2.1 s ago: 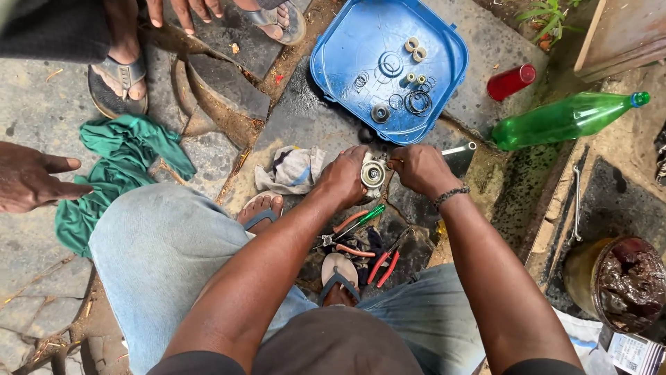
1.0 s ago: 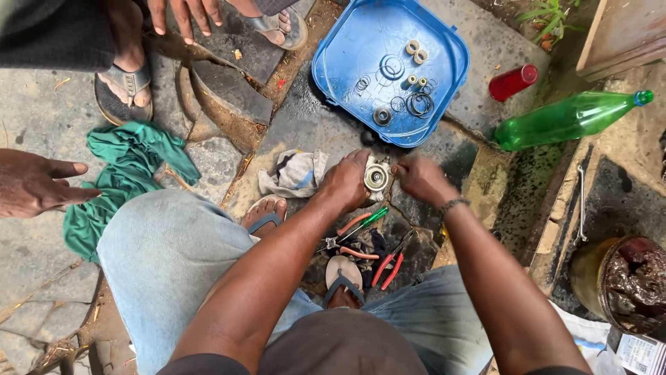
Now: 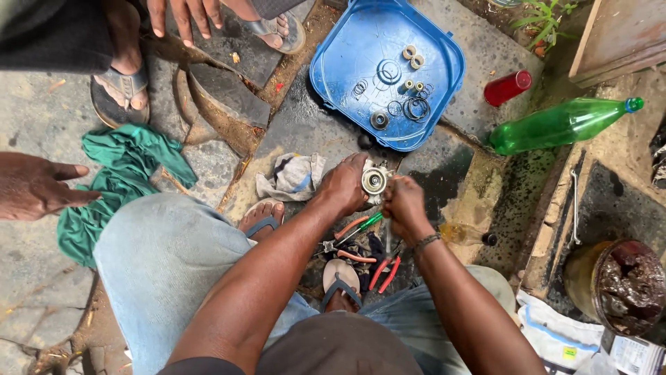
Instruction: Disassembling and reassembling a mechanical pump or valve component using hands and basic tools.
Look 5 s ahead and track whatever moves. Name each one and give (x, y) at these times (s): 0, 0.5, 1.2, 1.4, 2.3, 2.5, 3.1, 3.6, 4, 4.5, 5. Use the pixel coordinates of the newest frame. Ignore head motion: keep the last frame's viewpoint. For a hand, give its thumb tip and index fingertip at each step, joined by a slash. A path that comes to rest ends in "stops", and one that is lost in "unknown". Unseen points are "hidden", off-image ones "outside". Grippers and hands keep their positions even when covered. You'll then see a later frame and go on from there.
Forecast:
silver combination wrench: (388, 219) (421, 186) (425, 184) (387, 220) (401, 211) (430, 180) (415, 200) (384, 222) (428, 185) (401, 208) (408, 218)

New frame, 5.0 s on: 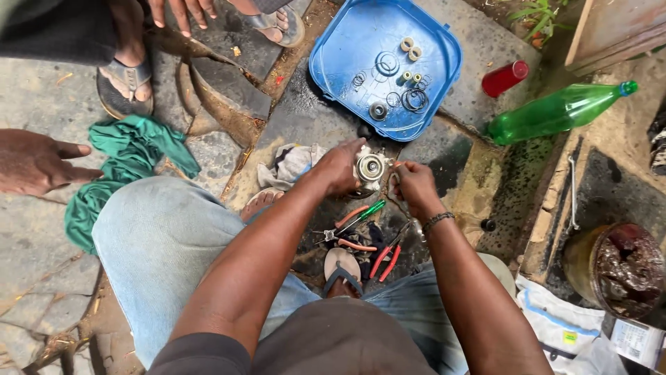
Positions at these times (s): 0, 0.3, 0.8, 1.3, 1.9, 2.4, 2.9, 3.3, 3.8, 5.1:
silver combination wrench: (407, 204) (386, 218) (396, 200) (345, 214) (368, 206) (383, 204) (340, 217) (380, 205) (327, 212) (323, 194)
left hand: (358, 182)/(361, 135) (351, 163)/(345, 156) (356, 172)/(347, 162) stops
right hand: (396, 161)/(392, 170) (375, 187)/(368, 190) (377, 185)/(373, 192) (353, 200)/(346, 197) (368, 203)/(360, 202) (377, 199)/(369, 202) (348, 200)/(340, 196) (377, 200)/(370, 200) (342, 195)/(336, 191) (330, 192)/(327, 190)

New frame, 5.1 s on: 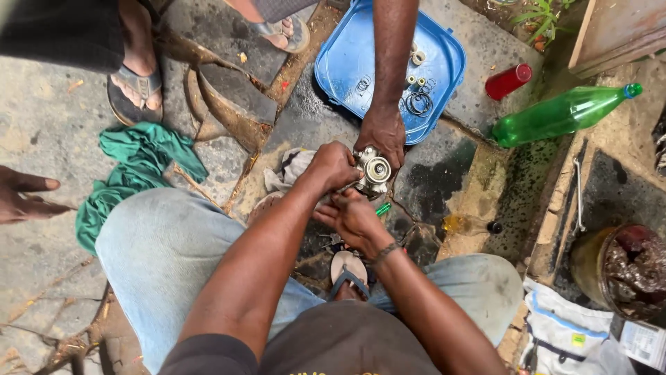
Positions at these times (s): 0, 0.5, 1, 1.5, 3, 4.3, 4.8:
silver combination wrench: (328, 198) (375, 209) (372, 210) (323, 208) (401, 201) (352, 229) (409, 206)
left hand: (359, 177)/(349, 168) (357, 177)/(349, 167) (359, 178)/(349, 169) (356, 177)/(347, 169) (355, 175)/(348, 169) (366, 186)/(363, 153) (380, 180)/(367, 149)
right hand: (335, 197)/(331, 194) (376, 202)/(369, 207) (372, 204)/(363, 206) (333, 200)/(329, 198) (380, 190)/(382, 206) (352, 206)/(347, 218) (406, 201)/(399, 209)

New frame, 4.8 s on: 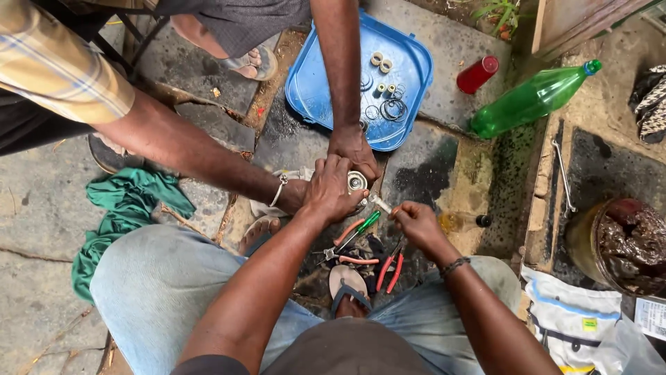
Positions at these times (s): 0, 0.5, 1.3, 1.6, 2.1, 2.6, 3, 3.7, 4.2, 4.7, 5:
silver combination wrench: (401, 217) (403, 205) (404, 189) (406, 184) (400, 191) (379, 213) (404, 186) (402, 185) (407, 181) (407, 191) (399, 208)
left hand: (366, 196)/(349, 168) (364, 201)/(349, 168) (365, 203)/(354, 171) (365, 201)/(349, 174) (363, 197)/(361, 175) (360, 198)/(357, 178) (362, 196)/(361, 179) (363, 195)/(359, 179) (362, 190)/(359, 176) (349, 174)/(345, 165) (337, 186)/(334, 173)
right hand: (397, 211)/(392, 220) (397, 196)/(394, 207) (391, 185)/(395, 196) (385, 181)/(389, 184) (381, 186)/(389, 191) (379, 200)/(377, 214) (380, 183)/(393, 192) (376, 186)/(394, 190) (377, 182)/(394, 185) (383, 184)/(394, 189) (373, 192)/(381, 201)

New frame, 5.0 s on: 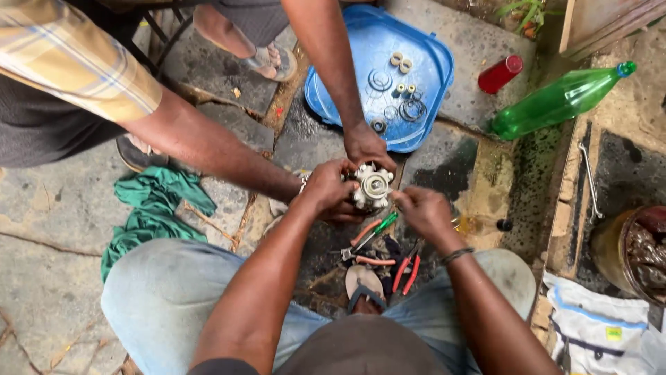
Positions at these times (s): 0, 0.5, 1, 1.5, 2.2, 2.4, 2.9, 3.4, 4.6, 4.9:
silver metal pump assembly: (373, 187) (371, 183) (371, 185) (364, 190) (358, 202) (360, 200) (377, 187) (396, 187) (369, 205) (362, 193)
silver combination wrench: (418, 206) (384, 219) (381, 226) (361, 234) (390, 231) (388, 230) (388, 230) (425, 258) (418, 255) (341, 228)
left hand: (356, 184)/(353, 170) (356, 190)/(349, 163) (379, 193)/(343, 167) (367, 201)/(335, 174) (345, 185)/(348, 178) (349, 185)/(348, 177) (358, 175)/(356, 169) (373, 165)/(375, 157) (342, 182)/(339, 175) (334, 175)/(333, 167)
right hand: (393, 190)/(401, 199) (372, 207)/(371, 225) (370, 212)/(369, 228) (355, 223)/(351, 235) (368, 219)/(370, 214) (369, 219)/(375, 221) (373, 216)/(382, 210) (406, 257)/(404, 250) (421, 231)/(410, 222) (354, 201)/(355, 195)

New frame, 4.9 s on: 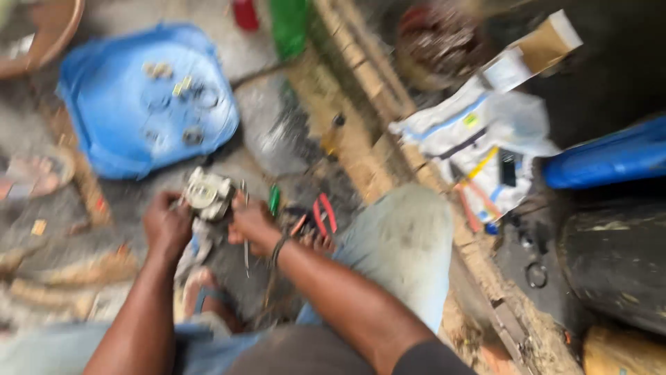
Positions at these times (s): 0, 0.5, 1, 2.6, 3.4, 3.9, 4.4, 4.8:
silver metal pump assembly: (208, 195) (206, 202) (198, 215) (189, 219) stops
silver combination wrench: (246, 227) (253, 201) (264, 198) (261, 162) (246, 125) (237, 123) (213, 123) (219, 133)
left hand: (187, 199)/(180, 194) (206, 215)/(200, 216) (202, 227)/(202, 230) (192, 227)/(193, 229) unknown
right hand: (231, 199)/(234, 193) (231, 186)/(223, 181) (249, 189)/(255, 191) (257, 154)/(253, 144) (249, 129)/(248, 124) (233, 123)/(235, 120) (205, 123)/(203, 113) (209, 136)/(205, 142)

